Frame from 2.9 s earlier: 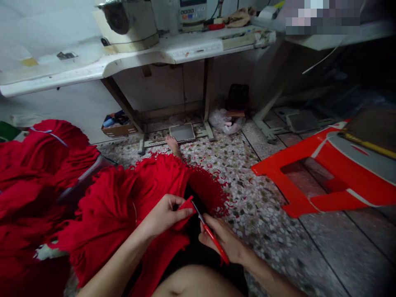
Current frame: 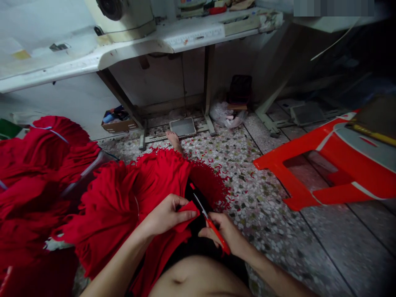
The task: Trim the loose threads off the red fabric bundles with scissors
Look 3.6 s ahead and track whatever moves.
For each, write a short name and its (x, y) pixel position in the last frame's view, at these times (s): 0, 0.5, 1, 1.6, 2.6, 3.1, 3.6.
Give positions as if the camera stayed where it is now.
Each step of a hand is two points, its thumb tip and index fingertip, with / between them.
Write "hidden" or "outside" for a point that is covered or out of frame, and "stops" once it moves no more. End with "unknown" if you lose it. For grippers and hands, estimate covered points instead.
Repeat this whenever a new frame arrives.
red-handled scissors: (211, 224) (214, 210) (211, 209) (210, 193) (211, 222) (207, 221) hidden
red fabric piece: (178, 229) (167, 227) (169, 203) (177, 223) (173, 215) (172, 218) (176, 224)
left hand: (200, 214)/(192, 222) (173, 198)/(173, 198) (175, 181)/(171, 181) (191, 212)/(187, 216) (191, 195)/(187, 201) (191, 198)/(187, 205) (198, 208)/(192, 217)
right hand: (197, 231)/(210, 233) (201, 215)/(212, 220) (196, 217)/(208, 217) (193, 193)/(200, 196) (201, 224)/(205, 226) (194, 227)/(206, 229) unknown

